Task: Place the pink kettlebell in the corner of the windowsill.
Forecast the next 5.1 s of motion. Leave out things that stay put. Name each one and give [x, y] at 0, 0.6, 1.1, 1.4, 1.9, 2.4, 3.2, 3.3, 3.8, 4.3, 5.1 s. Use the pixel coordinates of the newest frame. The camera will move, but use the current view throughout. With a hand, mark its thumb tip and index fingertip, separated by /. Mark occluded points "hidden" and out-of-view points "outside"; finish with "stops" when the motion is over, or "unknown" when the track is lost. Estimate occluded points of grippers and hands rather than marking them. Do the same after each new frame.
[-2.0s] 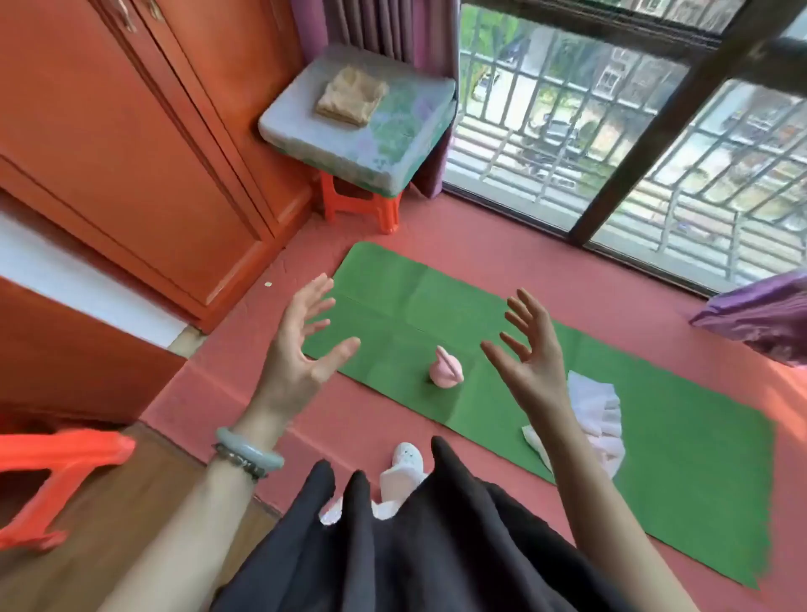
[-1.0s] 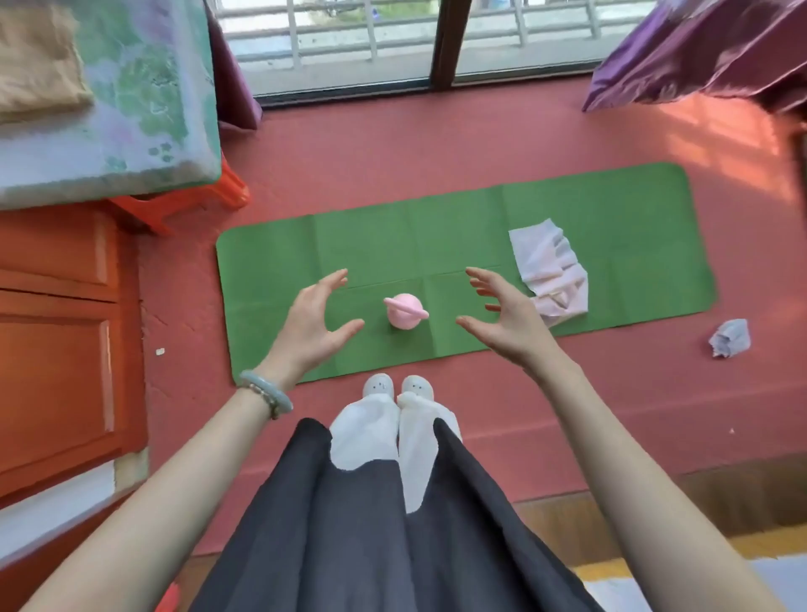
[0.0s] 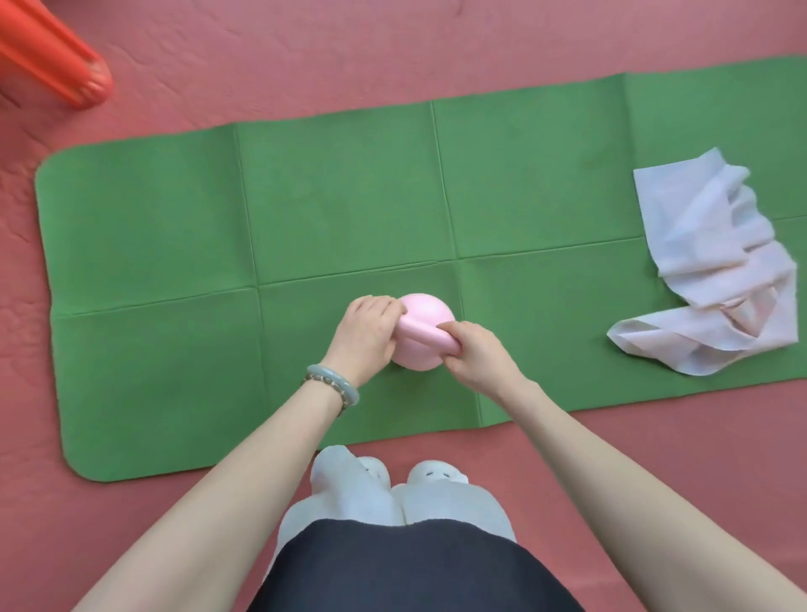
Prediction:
pink kettlebell: [422, 332] [496, 412] hidden hidden hidden hidden hidden hidden hidden hidden hidden
left hand: [385, 333]/[398, 313] [408, 423]/[434, 407] unknown
right hand: [451, 357]/[438, 339] [570, 461]/[561, 446] unknown

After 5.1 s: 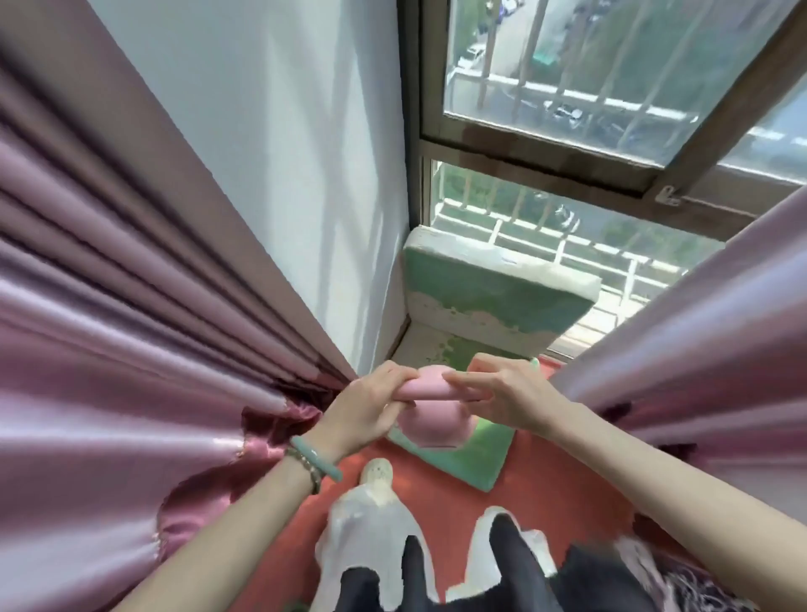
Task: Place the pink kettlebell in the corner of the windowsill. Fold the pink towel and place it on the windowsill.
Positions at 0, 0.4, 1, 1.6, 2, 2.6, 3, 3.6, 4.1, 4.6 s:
pink kettlebell: [436, 408] [422, 350] [431, 341] [431, 340] [432, 339] [432, 339] [432, 339] hidden hidden hidden
left hand: [408, 402]/[416, 379] [399, 339]/[412, 328] [418, 330]/[426, 323] [417, 333]/[424, 320] [435, 325]/[435, 286] [497, 295]/[521, 200] [573, 426]/[665, 309] outside unknown
right hand: [469, 411]/[444, 379] [445, 349]/[432, 334] [445, 339]/[439, 328] [445, 342]/[441, 326] [465, 333]/[484, 304] [587, 323]/[671, 253] [664, 566]/outside unknown

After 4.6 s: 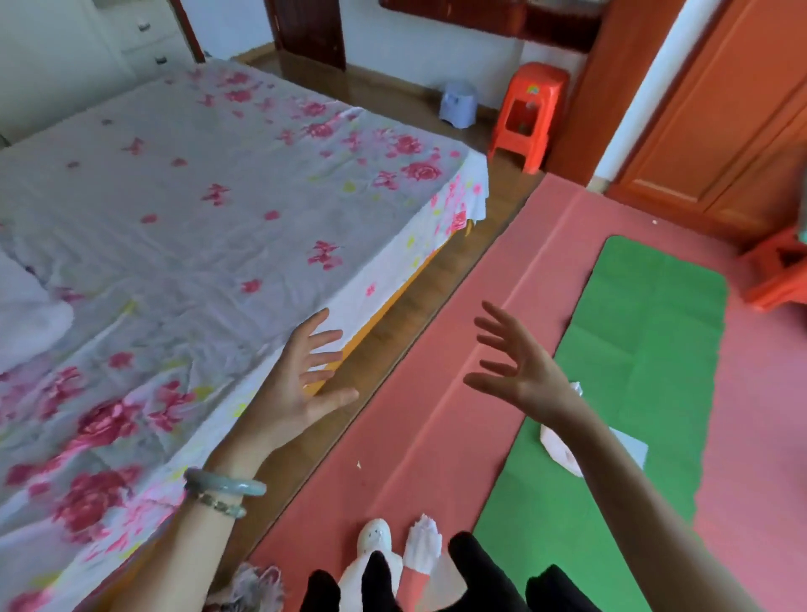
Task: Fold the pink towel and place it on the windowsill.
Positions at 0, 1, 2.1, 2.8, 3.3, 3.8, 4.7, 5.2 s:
pale pink towel: [567, 448] [567, 448] [567, 448] [567, 448] [567, 448] [582, 434] [586, 416] [605, 402]
left hand: [359, 391]/[332, 311] [622, 181]/[630, 140] [688, 172]/[743, 165] [636, 334]/[664, 342] [606, 398]/[622, 407] [588, 420]/[601, 431] [594, 404]/[594, 405] [635, 395]/[645, 408]
right hand: [463, 381]/[484, 301] [682, 201]/[730, 168] [710, 204]/[781, 210] [645, 377]/[673, 395] [601, 436]/[617, 440] [580, 448]/[594, 456] [586, 436]/[586, 434] [660, 420]/[659, 416]

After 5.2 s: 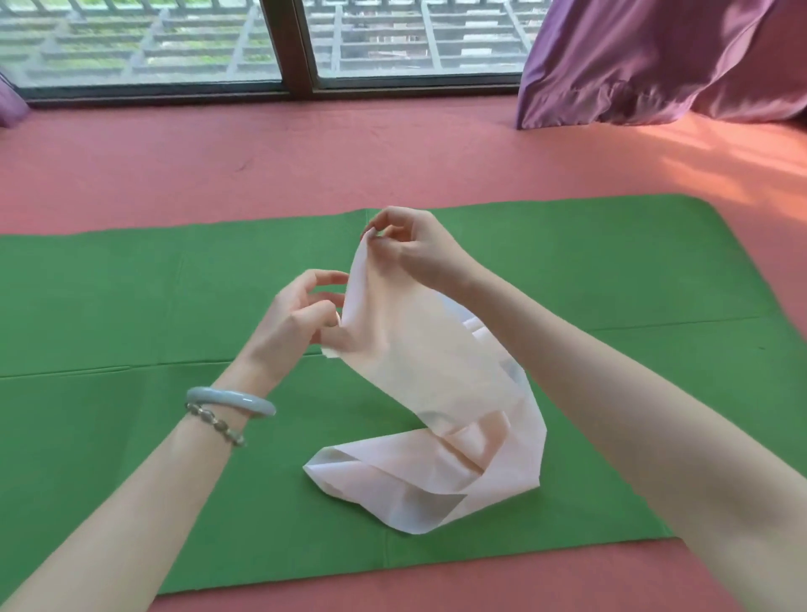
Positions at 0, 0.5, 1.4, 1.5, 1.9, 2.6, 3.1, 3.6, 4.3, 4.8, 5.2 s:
pale pink towel: [435, 391] [443, 389] [460, 391] [451, 382] [429, 331] [470, 326] [435, 290] [412, 283] outside hidden hidden
left hand: [332, 318]/[354, 283] [326, 267]/[330, 260] [458, 382]/[453, 386] [448, 353]/[443, 352] [352, 287]/[357, 289] [200, 302]/[204, 313] [406, 328]/[406, 313] [340, 166]/[401, 224] unknown
right hand: [376, 240]/[367, 244] [456, 238]/[447, 232] [490, 409]/[481, 391] [486, 383]/[477, 376] [555, 264]/[545, 248] [744, 119]/[693, 137] [503, 53]/[458, 94] [543, 123]/[512, 144] outside unknown

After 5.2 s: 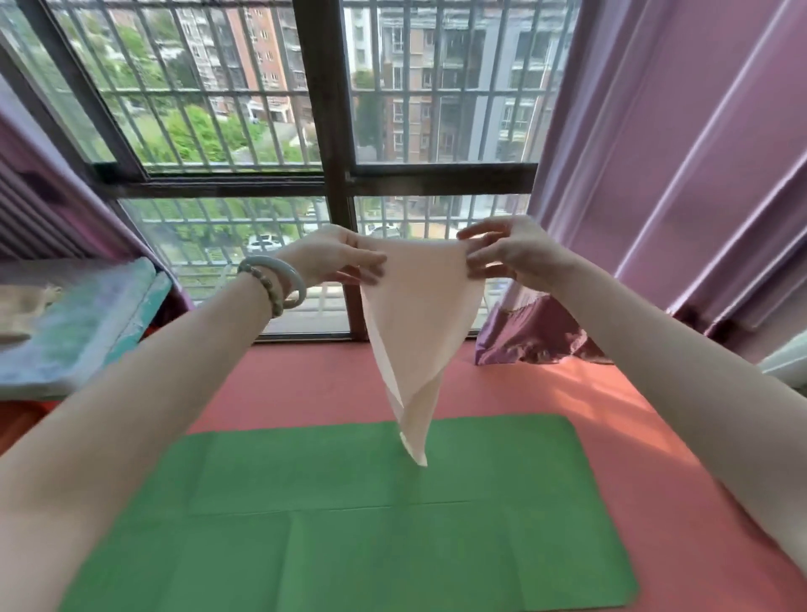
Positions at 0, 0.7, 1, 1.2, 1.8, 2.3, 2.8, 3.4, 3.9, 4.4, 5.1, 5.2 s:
pale pink towel: [419, 331] [405, 319] [395, 392] [386, 399] [397, 431] [405, 434] [403, 455] [406, 462] [415, 452] [414, 443] [413, 365] [409, 346]
left hand: [387, 262]/[386, 267] [364, 178]/[366, 151] [351, 244]/[349, 220] [341, 255]/[334, 247] [352, 303]/[367, 267] [351, 296]/[362, 277] [342, 285]/[339, 274] [346, 285]/[347, 266] [338, 279]/[332, 259] [344, 274]/[341, 268] [363, 207]/[361, 209] [363, 189]/[361, 191]
right hand: [470, 267]/[458, 243] [469, 149]/[463, 132] [466, 232]/[453, 208] [458, 235]/[452, 216] [448, 296]/[418, 273] [468, 284]/[446, 262] [469, 282]/[466, 270] [478, 308]/[446, 276] [473, 289]/[447, 265] [485, 286]/[466, 271] [486, 212]/[455, 215] [478, 197]/[453, 199]

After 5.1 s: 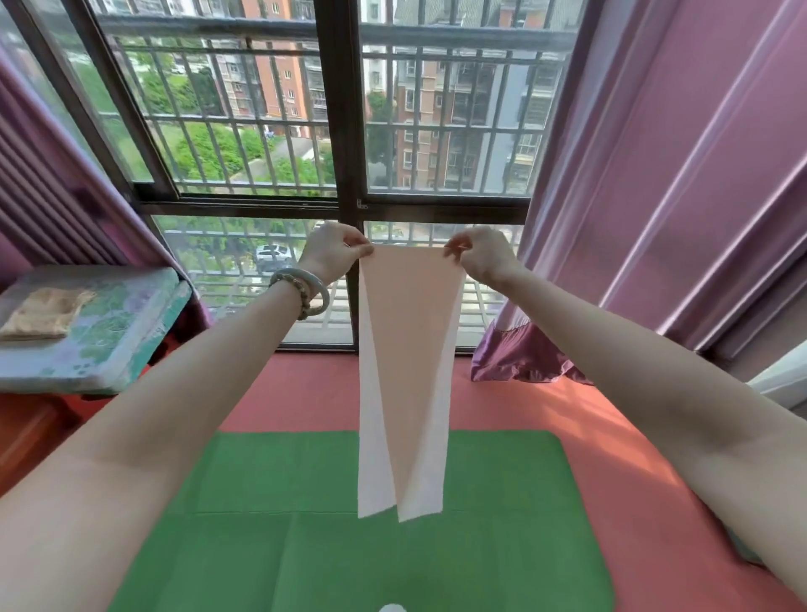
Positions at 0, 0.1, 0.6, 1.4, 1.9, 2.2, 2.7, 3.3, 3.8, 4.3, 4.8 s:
pale pink towel: [406, 372] [404, 357] [397, 318] [405, 506] [401, 564] [406, 519] [381, 458] [376, 455] [406, 438] [458, 390] [442, 505]
left hand: [373, 247]/[370, 247] [373, 232]/[372, 232] [361, 221]/[369, 228] [363, 483]/[362, 481] [364, 542]/[364, 543] [369, 470]/[374, 475] [387, 369]/[389, 358] [383, 354]/[371, 348] [396, 447]/[382, 429] [418, 444]/[400, 457] [443, 444]/[446, 464]
right hand: [468, 254]/[444, 255] [463, 241]/[444, 242] [447, 232]/[446, 227] [445, 488]/[440, 481] [441, 540]/[438, 535] [445, 478]/[439, 478] [397, 402]/[393, 391] [390, 371]/[390, 380] [391, 338]/[391, 341] [481, 238]/[473, 247] [439, 424]/[430, 390]

